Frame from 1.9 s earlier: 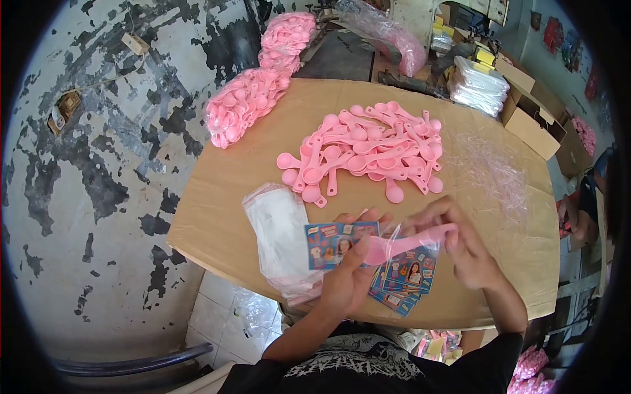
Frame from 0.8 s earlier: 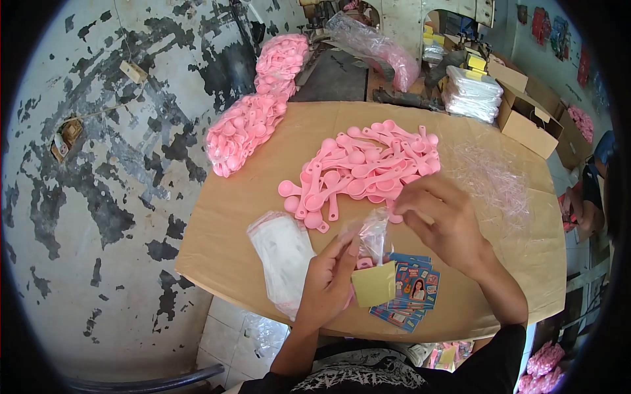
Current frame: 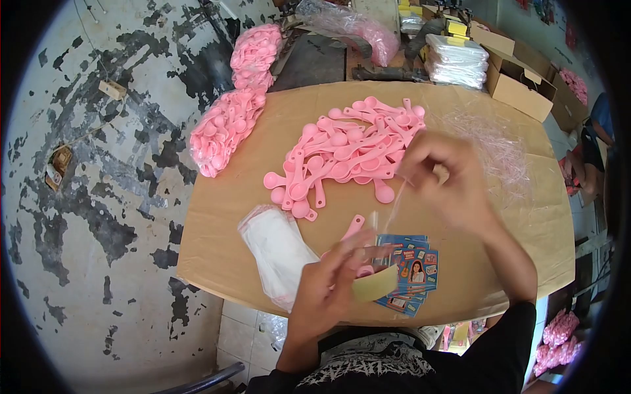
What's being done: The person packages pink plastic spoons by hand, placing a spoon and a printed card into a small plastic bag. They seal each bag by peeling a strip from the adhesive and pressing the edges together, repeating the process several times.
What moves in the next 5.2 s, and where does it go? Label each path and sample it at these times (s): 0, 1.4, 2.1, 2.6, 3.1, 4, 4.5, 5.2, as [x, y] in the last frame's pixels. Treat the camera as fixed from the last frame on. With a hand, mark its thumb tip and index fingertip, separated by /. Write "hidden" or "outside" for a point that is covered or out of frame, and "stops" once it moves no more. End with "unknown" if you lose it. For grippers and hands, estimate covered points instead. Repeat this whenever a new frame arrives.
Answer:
pink plastic spoon: [365, 270] [363, 179] hidden hidden hidden hidden hidden hidden
blue printed card with yellow back: [375, 286] [363, 211] [359, 213] [355, 220] hidden hidden hidden hidden
small clear plastic bag: [374, 268] [363, 202] [360, 209] [354, 214] hidden hidden hidden hidden
blue printed card with yellow back: [413, 270] [413, 270] [413, 270] [413, 270] [413, 270] [413, 270] [413, 267] [317, 156]
small clear plastic bag: hidden hidden hidden hidden hidden [326, 232] [320, 196] [287, 155]
left hand: [361, 257]/[368, 230] [354, 180]/[366, 167] [343, 190]/[356, 186] [349, 201]/[349, 177] [285, 288]/[283, 270] [291, 292]/[298, 273] [315, 184]/[330, 167] [280, 149]/[292, 136]
right hand: [411, 179]/[411, 178] [380, 180]/[369, 170] [398, 189]/[377, 190] [370, 204]/[356, 186] [415, 269]/[409, 254] [348, 219]/[336, 215] [415, 257]/[417, 234] [321, 157]/[324, 165]

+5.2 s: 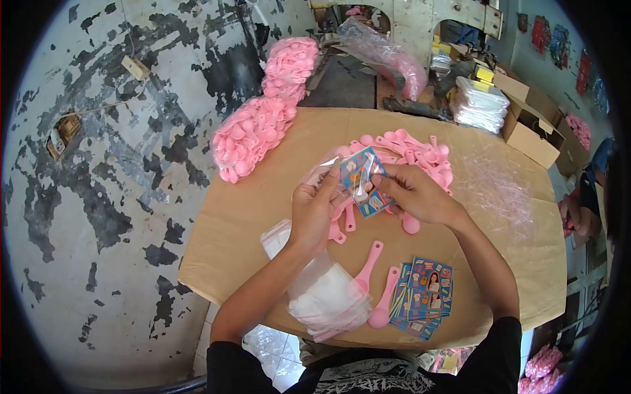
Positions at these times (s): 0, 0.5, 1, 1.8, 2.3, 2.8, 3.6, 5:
pink plastic spoon: [367, 270] [367, 270] [367, 270] [412, 179] [387, 196] [412, 221] [395, 227] [389, 235]
blue printed card with yellow back: [367, 182] [353, 178] [350, 190] [308, 177] [344, 194] [413, 232] [385, 251] [373, 261]
small clear plastic bag: [337, 175] [351, 177] [358, 192] [314, 177] [358, 193] [417, 224] [388, 237] [381, 244]
left hand: [335, 169]/[342, 157] [358, 183]/[365, 182] [357, 184]/[359, 157] [310, 167]/[308, 149] [345, 189]/[349, 168] [323, 173]/[341, 157] [382, 216]/[393, 195] [376, 212]/[380, 192]
right hand: [374, 184]/[372, 191] [373, 192]/[366, 191] [369, 191]/[374, 201] [422, 182]/[418, 180] [397, 211]/[398, 194] [450, 205]/[443, 205] [403, 207]/[396, 178] [394, 197]/[395, 187]

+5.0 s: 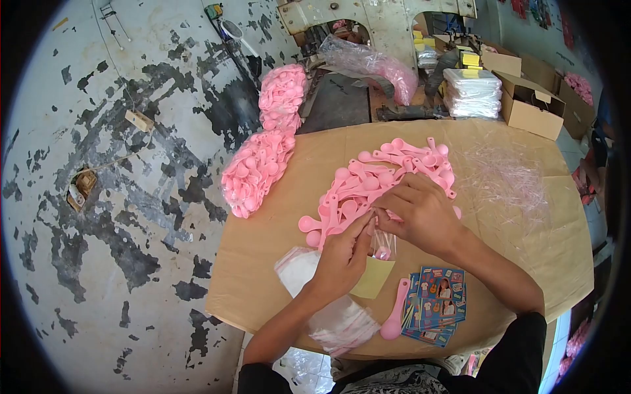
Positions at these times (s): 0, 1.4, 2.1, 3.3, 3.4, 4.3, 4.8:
blue printed card with yellow back: [373, 278] [373, 255] [391, 240] [381, 249] [380, 250] hidden hidden
small clear plastic bag: [377, 261] [373, 245] [389, 232] [381, 245] [381, 246] hidden hidden
left hand: [368, 231]/[372, 210] [359, 202]/[378, 201] [374, 214]/[383, 202] [365, 221]/[375, 227] [365, 221]/[371, 228] [316, 326]/[313, 300] [331, 346]/[336, 334]
right hand: [383, 215]/[381, 205] [489, 169]/[495, 168] [398, 213]/[393, 206] [415, 229]/[400, 225] [415, 229]/[400, 226] [517, 292]/[513, 272] [352, 309]/[361, 301]

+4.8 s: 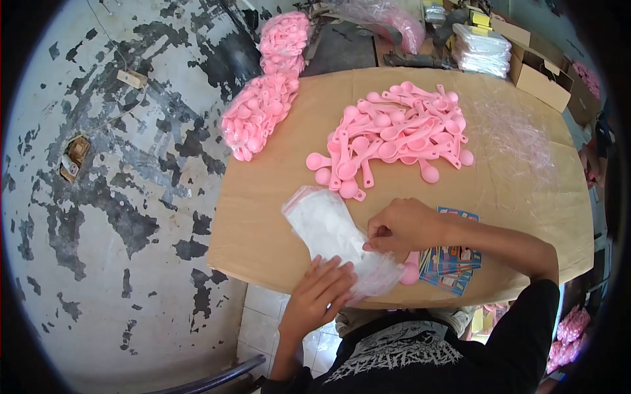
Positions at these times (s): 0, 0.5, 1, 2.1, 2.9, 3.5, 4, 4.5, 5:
pink plastic spoon: [410, 268] [410, 268] [410, 268] [410, 268] [412, 256] [411, 147] [403, 159] [458, 112] [492, 170]
blue printed card with yellow back: [457, 246] [457, 246] [453, 220] [385, 141] [341, 141] [338, 140] [345, 153] [406, 124] [451, 189]
small clear plastic bag: [340, 241] [411, 201] [384, 154] [379, 140] [349, 144] [345, 143] [355, 153] [423, 121] [469, 185]
left hand: [347, 293]/[353, 278] [376, 291]/[376, 246] [397, 142]/[403, 134] [397, 155]/[399, 135] [370, 146]/[366, 119] [372, 145]/[360, 112] [391, 165]/[371, 131] [386, 172]/[395, 185] [391, 384]/outside
right hand: [370, 250]/[377, 241] [429, 192]/[423, 193] [466, 217]/[461, 210] [408, 164]/[402, 161] [431, 236]/[418, 232] [445, 145]/[444, 152] [421, 167]/[419, 154] [482, 115]/[476, 115] [505, 159]/[504, 162]

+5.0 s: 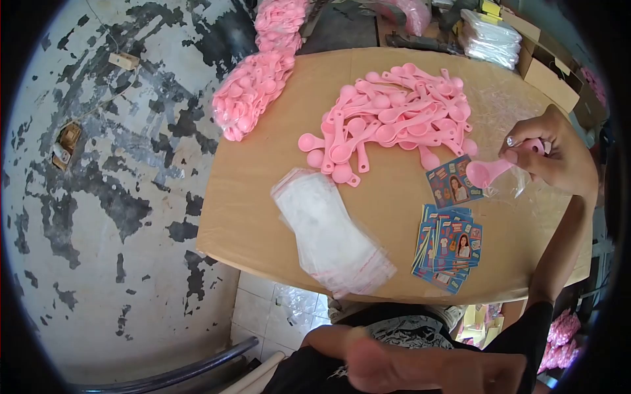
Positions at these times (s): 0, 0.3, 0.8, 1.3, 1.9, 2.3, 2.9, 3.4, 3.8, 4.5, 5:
pink plastic spoon: [501, 165] [498, 181] [490, 196] [473, 199] [453, 235] [461, 201] [419, 171] [408, 162] [417, 169] [421, 180] [423, 174]
blue printed card with yellow back: [455, 182] [458, 196] [471, 188] [462, 185] [451, 213] [462, 184] [424, 214] [399, 199] [398, 200] [401, 214] [404, 210]
small clear plastic bag: [475, 180] [479, 194] [489, 193] [477, 192] [459, 223] [471, 194] [427, 178] [401, 171] [402, 177] [404, 192] [409, 184]
right hand: [516, 156]/[515, 158] [511, 172]/[513, 170] [523, 174]/[519, 173] [514, 177]/[518, 176] [484, 219]/[493, 212] [486, 184]/[490, 177] [472, 107]/[458, 105] [420, 119]/[423, 126] [420, 124]/[418, 110] [413, 143]/[414, 128] [432, 108]/[433, 103]

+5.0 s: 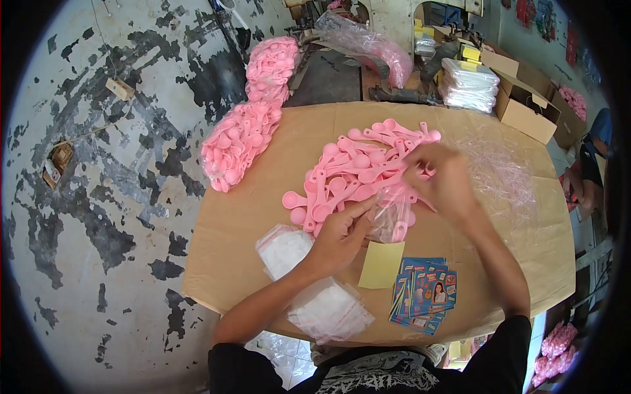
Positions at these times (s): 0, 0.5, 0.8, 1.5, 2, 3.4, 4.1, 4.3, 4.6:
pink plastic spoon: [398, 231] [383, 207] [386, 210] [387, 215] [387, 216] hidden hidden hidden hidden
blue printed card with yellow back: [381, 265] [369, 241] [371, 239] [375, 246] [375, 247] [497, 361] hidden hidden hidden
small clear plastic bag: [385, 242] [368, 224] [370, 221] [375, 236] [375, 241] [499, 360] hidden hidden hidden
left hand: [369, 217]/[376, 194] [354, 192]/[358, 177] [352, 190]/[361, 180] [363, 209]/[376, 201] [360, 216]/[369, 220] unknown
right hand: [407, 173]/[408, 168] [485, 138]/[477, 123] [389, 219]/[384, 212] [401, 210]/[385, 200] [410, 219]/[394, 222] [531, 339]/[533, 334] [411, 307]/[403, 304] [339, 301]/[354, 281] [331, 301]/[350, 283]

